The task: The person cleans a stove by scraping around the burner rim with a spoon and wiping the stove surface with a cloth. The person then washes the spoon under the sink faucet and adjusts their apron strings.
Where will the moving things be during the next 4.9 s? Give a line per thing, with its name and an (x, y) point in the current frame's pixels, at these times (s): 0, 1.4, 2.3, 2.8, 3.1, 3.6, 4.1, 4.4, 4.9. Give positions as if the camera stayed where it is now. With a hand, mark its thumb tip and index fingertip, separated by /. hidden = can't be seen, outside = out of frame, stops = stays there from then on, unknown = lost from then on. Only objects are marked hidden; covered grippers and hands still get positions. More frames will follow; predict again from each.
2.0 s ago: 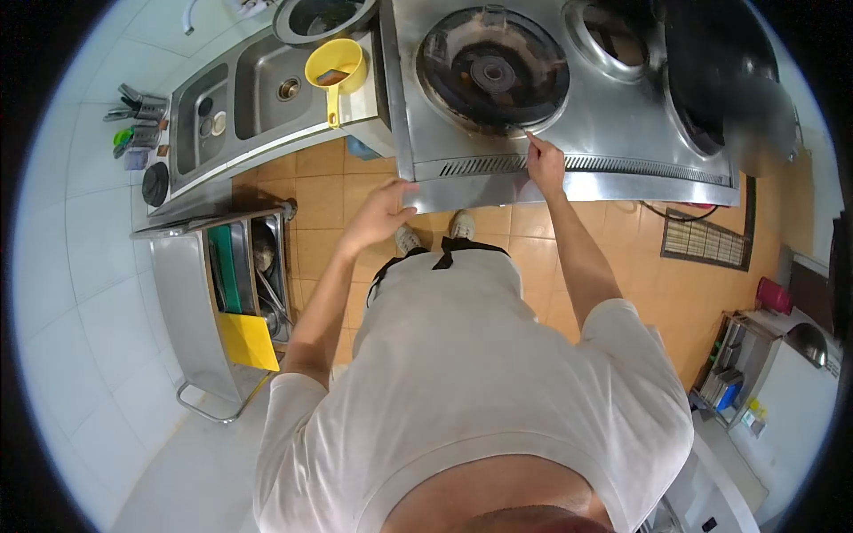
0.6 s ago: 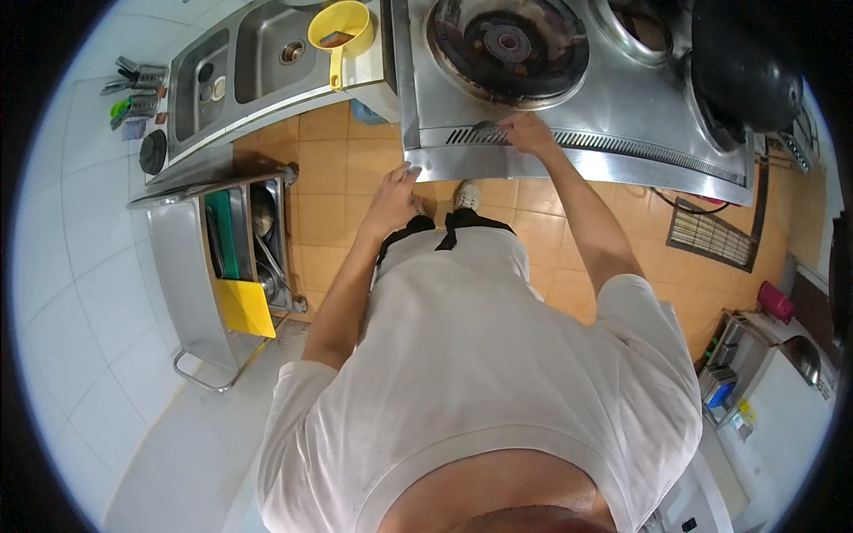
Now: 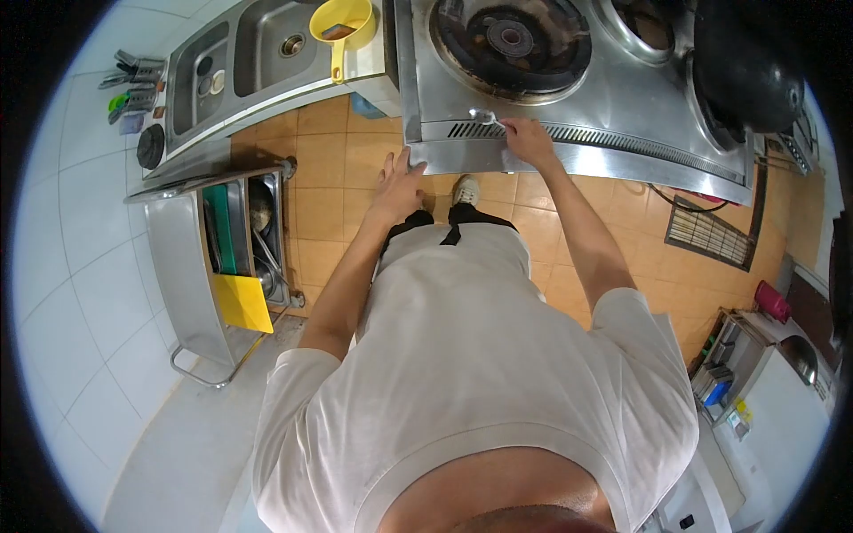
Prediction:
metal spoon: (498, 123) (503, 117) (514, 127) (515, 123) (544, 108) (550, 106) (549, 112) stops
left hand: (418, 193)/(422, 166) (468, 140)/(474, 121) (473, 122)/(476, 110) (486, 134)/(494, 122) (475, 139)/(478, 135) stops
right hand: (509, 128)/(501, 121) (516, 130)/(510, 120) (523, 134)/(516, 124) (527, 133)/(520, 128) (550, 126)/(545, 109) (559, 121)/(551, 106) (555, 122)/(547, 109) (557, 126)/(549, 112) (550, 126)/(543, 110)

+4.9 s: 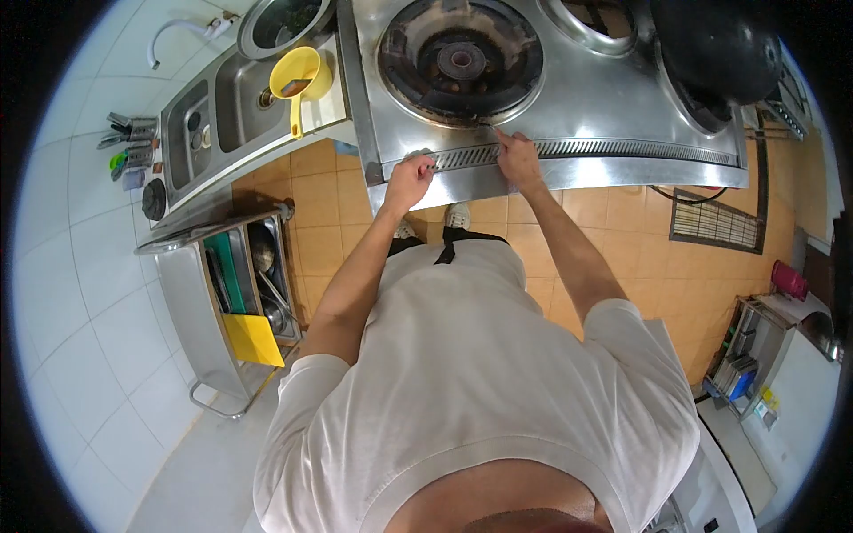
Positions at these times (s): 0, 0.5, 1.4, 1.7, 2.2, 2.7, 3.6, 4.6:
metal spoon: (496, 131) (496, 136) (500, 141) (501, 141) (501, 138) (505, 139) (452, 171) (402, 391)
left hand: (428, 171)/(431, 163) (427, 171)/(429, 164) (428, 173)/(431, 166) (427, 174)/(431, 167) (424, 174)/(428, 167) (424, 174)/(425, 166) (448, 168)/(455, 172) (401, 394)/(406, 382)
right hand: (505, 146)/(496, 131) (503, 143)/(497, 131) (508, 146)/(502, 136) (509, 147)/(504, 141) (510, 146)/(500, 134) (517, 143)/(511, 140) (454, 185)/(451, 189) (471, 408)/(473, 397)

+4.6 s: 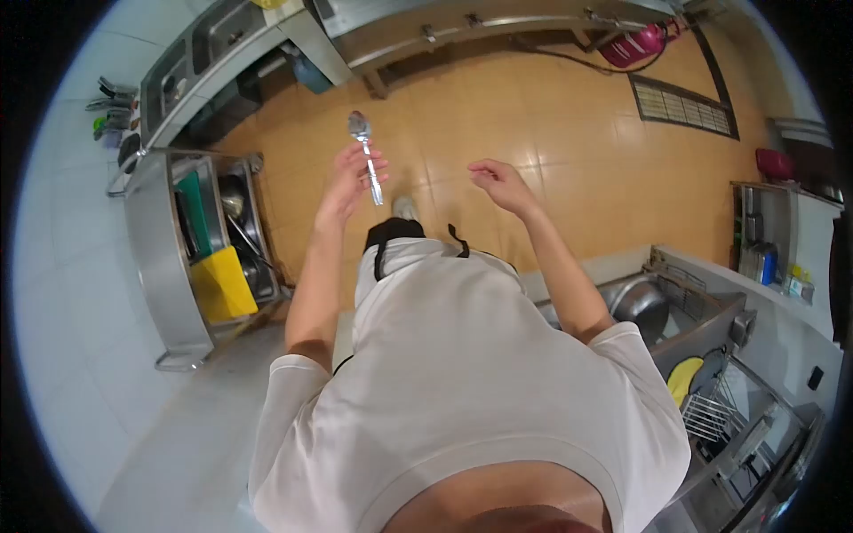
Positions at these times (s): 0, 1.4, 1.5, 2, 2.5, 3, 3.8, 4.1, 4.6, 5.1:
metal spoon: (368, 157) (572, 261) (585, 246) (535, 185) (405, 60) (332, 14) (258, 31) (255, 41) (282, 12) (256, 18)
yellow and gray cloth: (684, 378) (689, 392) (692, 389) (736, 306) outside outside outside outside outside outside
left hand: (367, 154)/(372, 144) (576, 265)/(574, 254) (589, 251)/(585, 241) (537, 191)/(535, 181) (407, 61)/(407, 53) (333, 13)/(331, 13) (259, 29)/(260, 29) (255, 40)/(257, 38) (284, 11)/(284, 11) (257, 16)/(257, 18)
right hand: (472, 174)/(470, 167) (689, 372)/(688, 381) (682, 373)/(680, 380) (712, 308)/(706, 306) (652, 18)/outside outside outside (339, 11)/(347, 6) outside outside

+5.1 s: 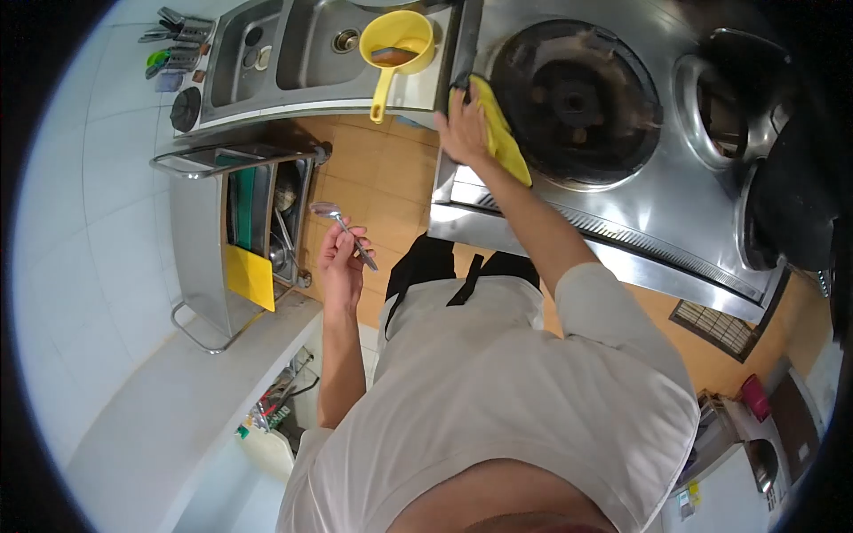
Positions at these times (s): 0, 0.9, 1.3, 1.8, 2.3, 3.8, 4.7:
metal spoon: (345, 231) (319, 189) (322, 227) (311, 235) (331, 237) (313, 257) (280, 215)
yellow and gray cloth: (493, 131) (488, 207) (483, 186) (498, 165) (535, 202) (497, 158) (528, 20)
left hand: (347, 236)/(347, 220) (318, 195)/(324, 180) (323, 233)/(324, 217) (313, 238)/(312, 222) (331, 242)/(331, 226) (314, 260)/(311, 245) (278, 214)/(279, 206)
right hand: (437, 115)/(461, 89) (477, 255)/(459, 242) (416, 190)/(415, 159) (453, 162)/(467, 131) (497, 218)/(498, 210) (456, 129)/(466, 111) outside

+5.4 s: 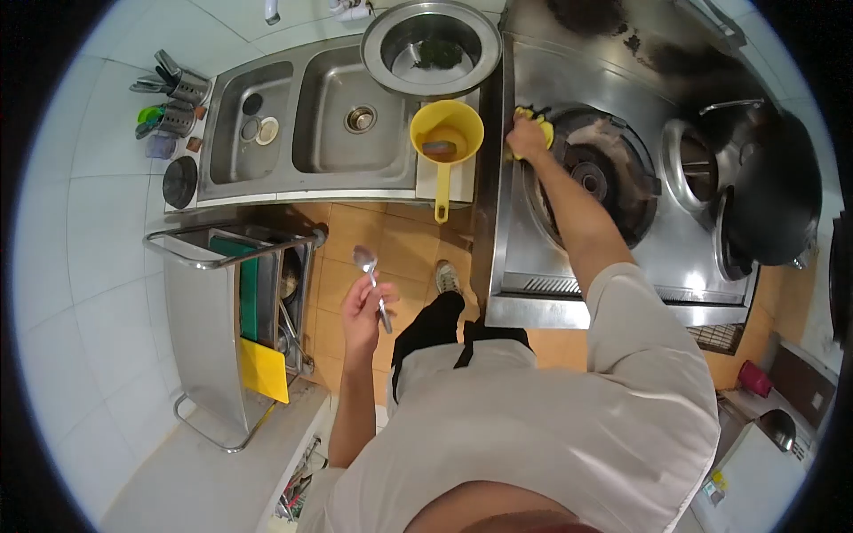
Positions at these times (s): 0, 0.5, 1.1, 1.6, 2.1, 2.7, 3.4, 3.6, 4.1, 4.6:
metal spoon: (373, 285) (464, 279) (589, 394) (511, 376) (509, 385) (499, 435) (501, 491) (529, 510) (579, 532) (582, 530)
yellow and gray cloth: (530, 132) (562, 355) (665, 501) (675, 503) (725, 417) (646, 402) outside outside outside outside
left hand: (377, 289)/(376, 275) (466, 289)/(473, 271) (585, 405)/(597, 387) (512, 386)/(519, 366) (510, 390)/(518, 372) (502, 441)/(499, 427) (500, 494)/(509, 485) (527, 514)/(536, 505) outside/(584, 529) outside/(585, 526)
right hand: (512, 132)/(516, 120) (538, 259)/(539, 240) (648, 321)/(628, 317) (694, 329)/(688, 326) (756, 365)/(754, 356) (546, 320)/(557, 298) (585, 519)/(586, 509) outside outside outside

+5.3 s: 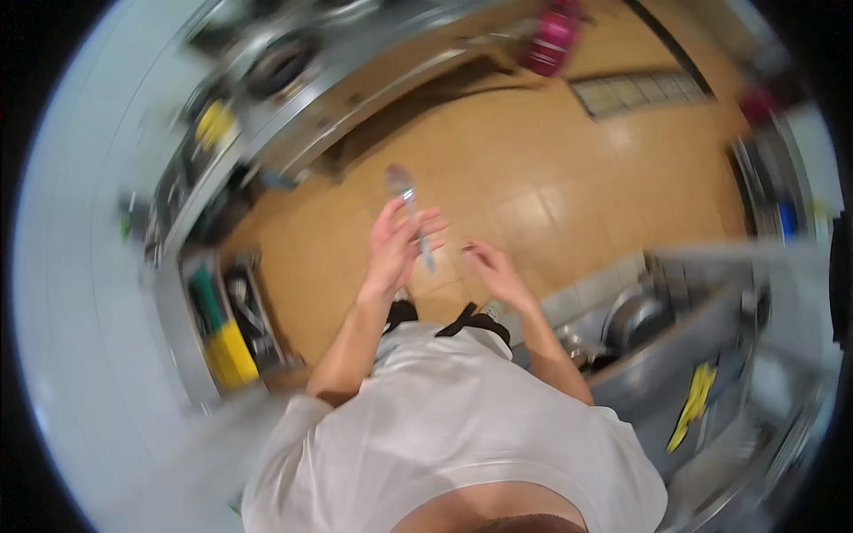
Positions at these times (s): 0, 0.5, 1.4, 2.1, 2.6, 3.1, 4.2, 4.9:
metal spoon: (412, 215) (195, 229) (157, 172) (163, 154) (168, 155) (173, 147) stops
left hand: (417, 215)/(413, 199) (196, 230)/(195, 221) (155, 174)/(159, 169) (161, 157)/(165, 156) (164, 156)/(170, 156) (168, 145)/(171, 145) stops
right hand: (470, 255)/(465, 245) (210, 223)/(210, 225) (171, 117)/(168, 111) (167, 133)/(169, 130) (169, 154)/(169, 158) (171, 146)/(176, 146) stops

